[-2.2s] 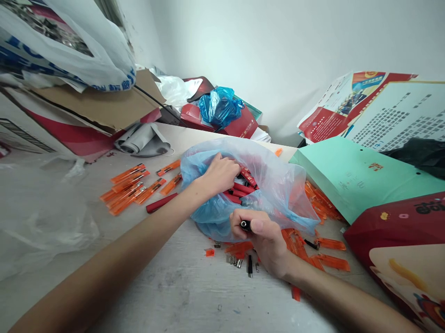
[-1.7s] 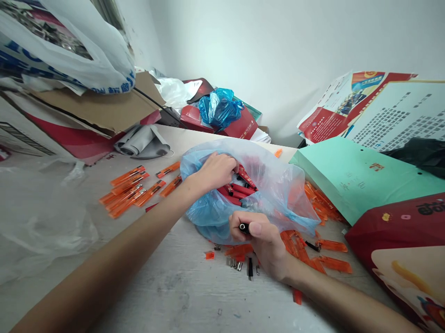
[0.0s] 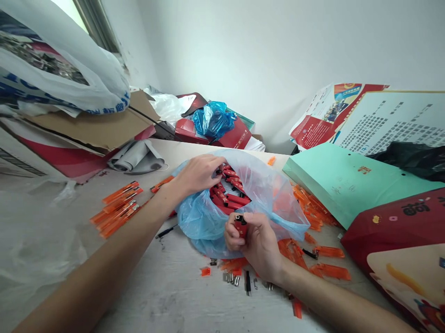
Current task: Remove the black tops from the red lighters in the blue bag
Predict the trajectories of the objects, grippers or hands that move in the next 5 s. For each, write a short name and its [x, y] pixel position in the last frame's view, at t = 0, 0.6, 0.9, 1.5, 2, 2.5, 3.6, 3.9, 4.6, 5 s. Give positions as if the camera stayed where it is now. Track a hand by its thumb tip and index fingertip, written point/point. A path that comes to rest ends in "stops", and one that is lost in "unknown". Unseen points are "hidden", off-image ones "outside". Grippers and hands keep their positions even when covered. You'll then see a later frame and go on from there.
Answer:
red lighter with black top: [241, 226] [256, 211] [255, 210] [271, 192] [268, 194] [258, 203] stops
left hand: [218, 174]/[222, 171] [237, 177]/[242, 176] [240, 181]/[242, 184] [223, 180]/[233, 183] [235, 189]/[230, 190] [233, 186]/[230, 188] [255, 205]/[248, 193] [258, 204]/[247, 195] [252, 197]/[255, 191] [250, 197]/[259, 192]
right hand: [241, 216]/[239, 236] [258, 199]/[253, 215] [257, 199]/[253, 214] [277, 182]/[269, 197] [274, 183]/[266, 197] [261, 192]/[255, 208] [253, 194]/[251, 214] [257, 193]/[254, 212] [260, 190]/[251, 211] [258, 190]/[249, 205]

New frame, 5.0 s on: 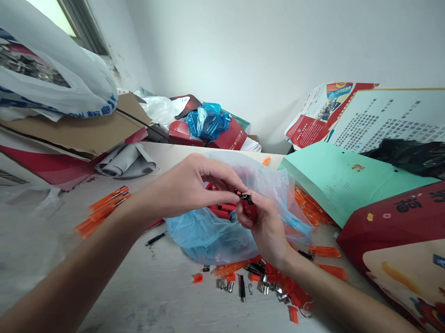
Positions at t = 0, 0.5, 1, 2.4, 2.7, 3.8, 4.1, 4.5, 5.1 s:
left hand: [240, 200]/[250, 195] [244, 202]/[239, 195] [238, 196]/[244, 194] [242, 191]/[244, 194] [243, 194]/[246, 194] [245, 202]/[253, 207] [246, 201]/[255, 206] [245, 204]/[252, 210] [244, 209]/[251, 214]
right hand: [249, 193]/[241, 209] [246, 194]/[243, 213] [247, 190]/[239, 214] [248, 188]/[241, 211] [249, 192]/[242, 212] [252, 197]/[240, 220] [252, 196]/[241, 218] [251, 199]/[245, 221] [249, 206]/[243, 226]

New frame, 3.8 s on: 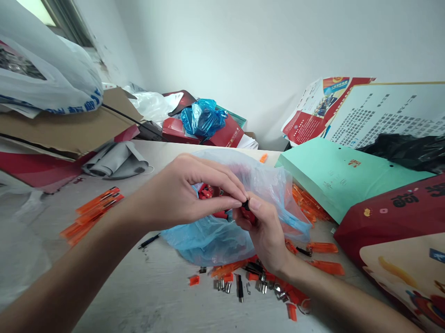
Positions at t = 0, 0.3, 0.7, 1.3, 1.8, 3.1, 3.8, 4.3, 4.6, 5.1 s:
red lighter with black top: [248, 212] [248, 212] [247, 213] [244, 211] [246, 211] [236, 216] [236, 215] [235, 217] [234, 220] [232, 220]
left hand: [241, 202]/[249, 208] [243, 201]/[251, 206] [241, 204]/[249, 211] [241, 210]/[248, 215] [241, 208]/[248, 215] [233, 200]/[234, 202] [233, 212]/[237, 207] [232, 216]/[237, 212] [232, 210]/[235, 210] [229, 205]/[235, 211]
right hand: [248, 197]/[237, 221] [249, 195]/[237, 219] [247, 199]/[242, 222] [245, 206]/[240, 227] [246, 206]/[243, 227] [237, 188]/[237, 228] [239, 195]/[231, 217] [236, 202]/[227, 218] [234, 197]/[230, 224] [236, 192]/[226, 227]

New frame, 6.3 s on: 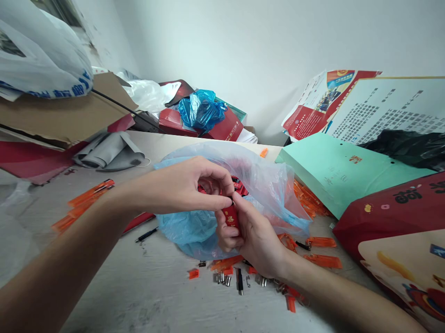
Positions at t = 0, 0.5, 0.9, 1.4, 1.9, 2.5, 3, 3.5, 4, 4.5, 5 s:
red lighter with black top: [231, 217] [231, 219] [232, 216] [238, 207] [237, 210] [238, 219] [235, 232] [233, 227] [218, 240] [211, 211] [211, 209]
left hand: [229, 203]/[228, 208] [228, 207]/[226, 209] [227, 211]/[233, 203] [202, 138]/[205, 134] [167, 95]/[160, 115] [221, 212]/[217, 218] [219, 235]/[224, 236] [217, 233]/[224, 231] [218, 228]/[218, 231] [196, 221]/[193, 222] [195, 212]/[197, 205]
right hand: [232, 189]/[223, 221] [226, 194]/[225, 222] [227, 202]/[230, 216] [237, 194]/[242, 214] [234, 198]/[240, 222] [238, 199]/[248, 236] [233, 214]/[250, 250] [231, 217]/[242, 245] [217, 207]/[214, 250] [214, 219]/[212, 216] [219, 216]/[227, 219]

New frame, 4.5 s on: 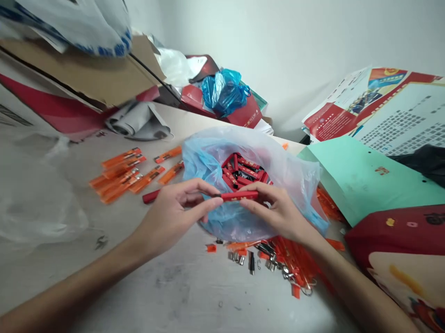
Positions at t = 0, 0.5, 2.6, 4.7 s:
light blue plastic bag of lighters: [247, 184] [247, 184] [241, 183] [220, 179]
left hand: [223, 201]/[219, 202] [220, 193]/[221, 187] [239, 158]/[237, 147] unknown
right hand: [241, 203]/[236, 199] [241, 201]/[246, 205] unknown

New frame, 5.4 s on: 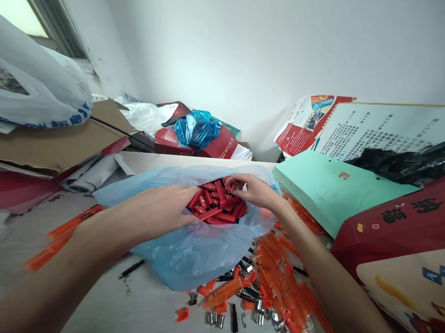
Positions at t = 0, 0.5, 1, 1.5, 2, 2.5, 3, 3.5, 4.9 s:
light blue plastic bag of lighters: [198, 220] [201, 222] [204, 222] [201, 223] [201, 223] [201, 222] [199, 225] [201, 217] [208, 208]
red lighter with black top: [232, 188] [225, 192] [229, 188] [222, 191] [221, 191] [220, 193] [219, 195] [226, 179] [230, 199]
right hand: [236, 191]/[226, 188] [211, 198]/[208, 198] [218, 192]/[229, 198] [210, 194]/[210, 188] [208, 197]/[209, 188] [203, 201]/[206, 192] [203, 201]/[208, 195] [228, 175]/[225, 187] [227, 207]/[225, 207]

